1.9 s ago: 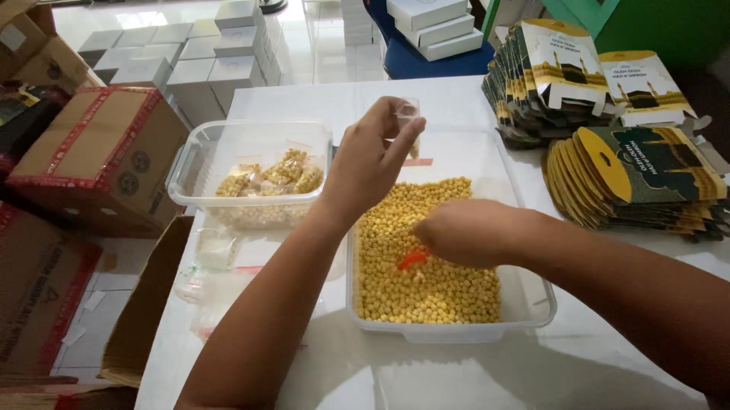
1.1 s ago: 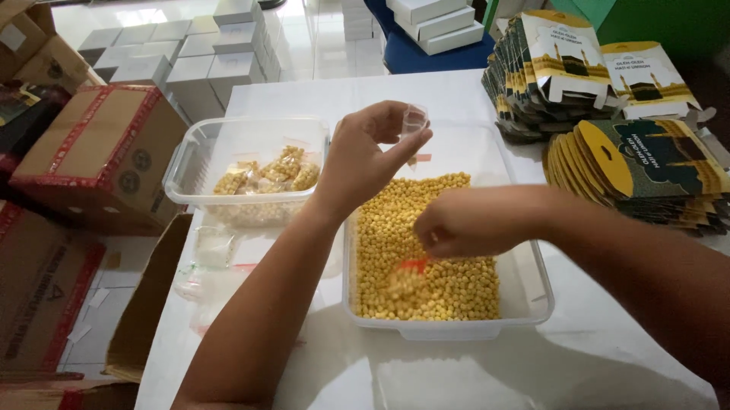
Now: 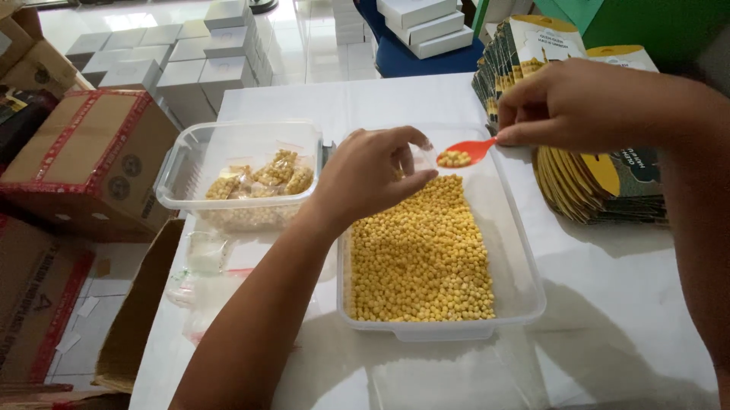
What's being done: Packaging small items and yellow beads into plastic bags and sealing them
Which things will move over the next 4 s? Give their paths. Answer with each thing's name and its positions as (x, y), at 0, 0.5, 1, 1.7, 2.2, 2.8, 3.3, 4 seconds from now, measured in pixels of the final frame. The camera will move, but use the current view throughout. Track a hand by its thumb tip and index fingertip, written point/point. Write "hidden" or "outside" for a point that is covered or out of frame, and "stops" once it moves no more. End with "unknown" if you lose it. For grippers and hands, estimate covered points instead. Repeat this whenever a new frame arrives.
orange plastic spoon: (479, 147) (470, 137) (437, 211) (434, 235) (490, 144) (473, 133) (458, 116) (422, 253)
small clear zip bag: (412, 162) (417, 165) (404, 131) (398, 128) (411, 153) (416, 158) (417, 151) (406, 146)
left hand: (434, 174)/(426, 154) (437, 184)/(426, 154) (421, 130)/(410, 120) (413, 125)/(405, 121) (433, 163)/(416, 141) (440, 173)/(426, 149) (435, 167)/(421, 148) (435, 154)/(410, 131)
right hand: (500, 141)/(521, 150) (487, 131)/(514, 132) (456, 191)/(473, 204) (452, 228)/(471, 224) (515, 143)/(531, 145) (490, 126)/(520, 127) (523, 97)/(516, 114) (411, 158)/(432, 156)

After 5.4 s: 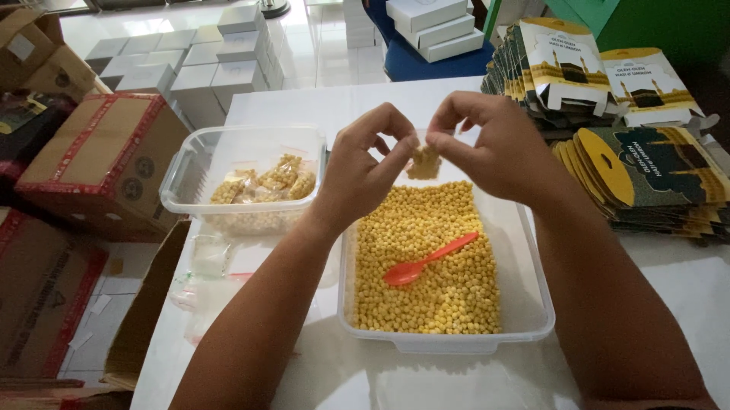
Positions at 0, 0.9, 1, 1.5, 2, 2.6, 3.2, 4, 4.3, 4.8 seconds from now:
small clear zip bag: (423, 157) (251, 88) (232, 116) hidden hidden hidden hidden hidden hidden hidden
small clear zip bag: hidden hidden hidden hidden (271, 317) (245, 272) (379, 98) (416, 159) (414, 160) (420, 162)
left hand: (410, 140)/(408, 145) (255, 93)/(221, 35) (243, 113)/(202, 63) (253, 161)/(251, 152) (275, 335)/(272, 328) (268, 270)/(257, 286) (410, 100)/(386, 113) (430, 162)/(410, 189) (417, 153)/(411, 186) (421, 158)/(413, 168)
right hand: (430, 137)/(437, 142) (419, 141)/(438, 149) (417, 149)/(435, 155) (416, 155)/(436, 160) (416, 152)/(435, 156) (415, 152)/(433, 149) (437, 114)/(447, 120) (409, 167)/(421, 175) (412, 172)/(421, 178) (431, 169)/(434, 178)

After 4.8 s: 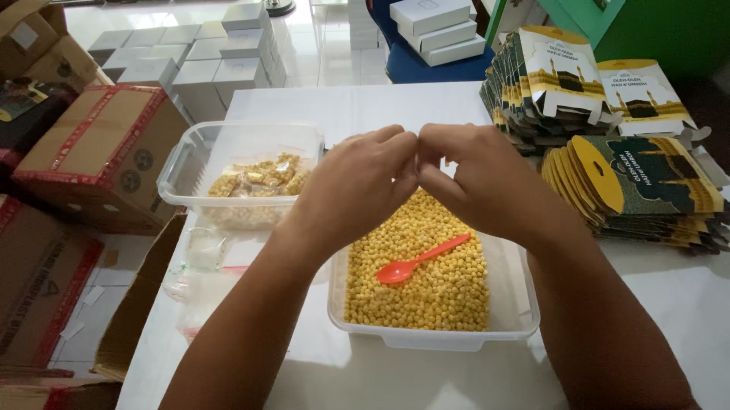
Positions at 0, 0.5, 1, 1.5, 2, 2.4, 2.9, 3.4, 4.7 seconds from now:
orange plastic spoon: (419, 261) (419, 261) (419, 261) (419, 261) (419, 261) (419, 261) (415, 263) (414, 202) (411, 252)
small clear zip bag: (416, 163) (422, 159) (426, 142) (435, 157) (434, 158) (423, 159) (413, 144) stops
left hand: (417, 159)/(409, 168) (418, 165)/(410, 166) (429, 166)/(433, 121) (444, 167)/(445, 134) (444, 169)/(442, 138) (443, 173)/(434, 139) (430, 159)/(421, 134) (426, 163)/(416, 138) (426, 165)/(419, 136)
right hand: (427, 170)/(430, 179) (421, 158)/(424, 172) (423, 150)/(444, 170) (426, 141)/(460, 168) (434, 149)/(458, 163) (428, 150)/(447, 161) (424, 256)/(420, 250) (436, 209)/(434, 210) (418, 239)/(424, 252)

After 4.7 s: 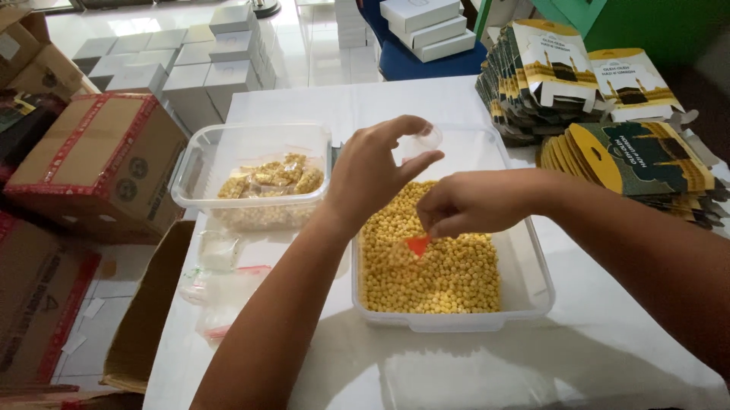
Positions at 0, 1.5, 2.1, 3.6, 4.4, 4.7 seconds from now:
orange plastic spoon: (422, 241) (484, 144) (435, 261) (482, 141) (461, 150) (487, 138)
small clear zip bag: (424, 140) (425, 163) (415, 142) (422, 159) (422, 163) (412, 144)
left hand: (437, 156)/(429, 128) (446, 184)/(440, 156) (430, 130)/(419, 121) (448, 181)/(433, 151) (446, 181)/(432, 166) (426, 131)/(421, 130)
right hand: (431, 228)/(437, 240) (498, 140)/(516, 144) (445, 249)/(441, 256) (503, 135)/(504, 136) (499, 131)/(488, 142) (528, 138)/(532, 145)

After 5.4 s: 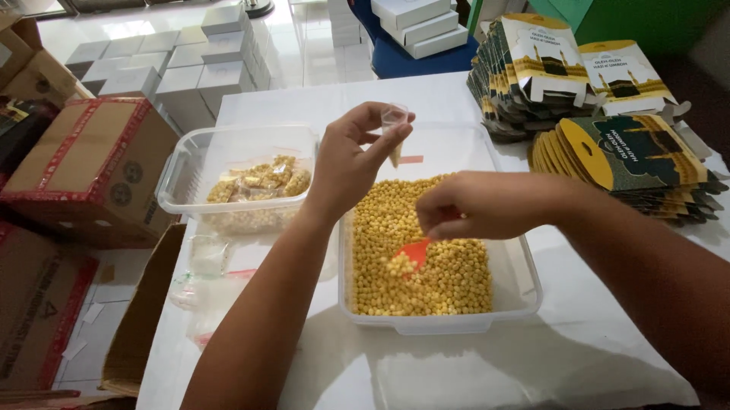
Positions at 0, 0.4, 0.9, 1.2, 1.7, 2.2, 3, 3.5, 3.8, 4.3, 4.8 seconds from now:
orange plastic spoon: (420, 247) (475, 166) (464, 130) (455, 127) (429, 241) stops
small clear zip bag: (395, 134) (405, 146) (407, 163) (409, 161) (400, 158) (393, 151) (418, 144) (421, 153) (419, 157) (414, 145) (252, 83)
left hand: (414, 125)/(407, 117) (430, 162)/(417, 145) (433, 178)/(418, 158) (432, 173)/(414, 156) (431, 154)/(403, 145) (411, 124)/(397, 118) (402, 125)/(405, 133) (413, 128)/(410, 131) (418, 133)/(412, 134) (404, 124)/(401, 122) (266, 86)/(190, 15)
right hand: (431, 235)/(433, 241) (494, 160)/(502, 167) (490, 121)/(496, 127) (490, 117)/(501, 121) (425, 192)/(433, 171) (409, 146)/(406, 140) (438, 126)/(440, 137) (432, 133)/(436, 134) (421, 137)/(431, 141) (435, 128)/(443, 131) (409, 152)/(422, 155)

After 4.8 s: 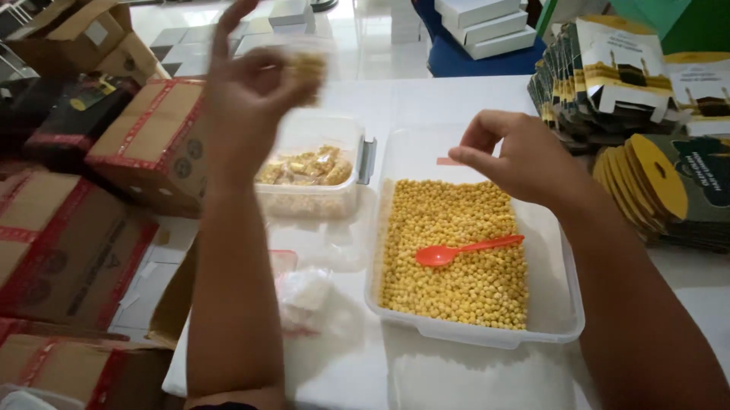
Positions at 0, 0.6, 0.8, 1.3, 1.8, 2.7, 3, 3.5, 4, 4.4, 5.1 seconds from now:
small clear zip bag: (305, 73) (295, 167) hidden hidden hidden hidden hidden hidden hidden hidden hidden
small clear zip bag: hidden hidden hidden (300, 290) (277, 271) (450, 140) (443, 156) (451, 147) (453, 155) (451, 150) (460, 121)
left hand: (317, 77)/(256, 5) (302, 162)/(298, 179) (299, 189)/(296, 168) (284, 309)/(285, 308) (289, 271)/(269, 272) (447, 143)/(453, 76) (440, 143)/(451, 102) (460, 146)/(426, 149) (460, 160)/(445, 179) (448, 145)/(435, 175) (451, 140)/(440, 159)
right hand: (452, 154)/(465, 158) (441, 170)/(465, 175) (441, 171)/(465, 178) (448, 166)/(465, 168) (442, 164)/(466, 166) (448, 175)/(459, 169) (452, 158)/(456, 163) (454, 137)/(466, 146) (454, 148)/(458, 161) (454, 147)/(457, 153) (464, 143)/(465, 148)

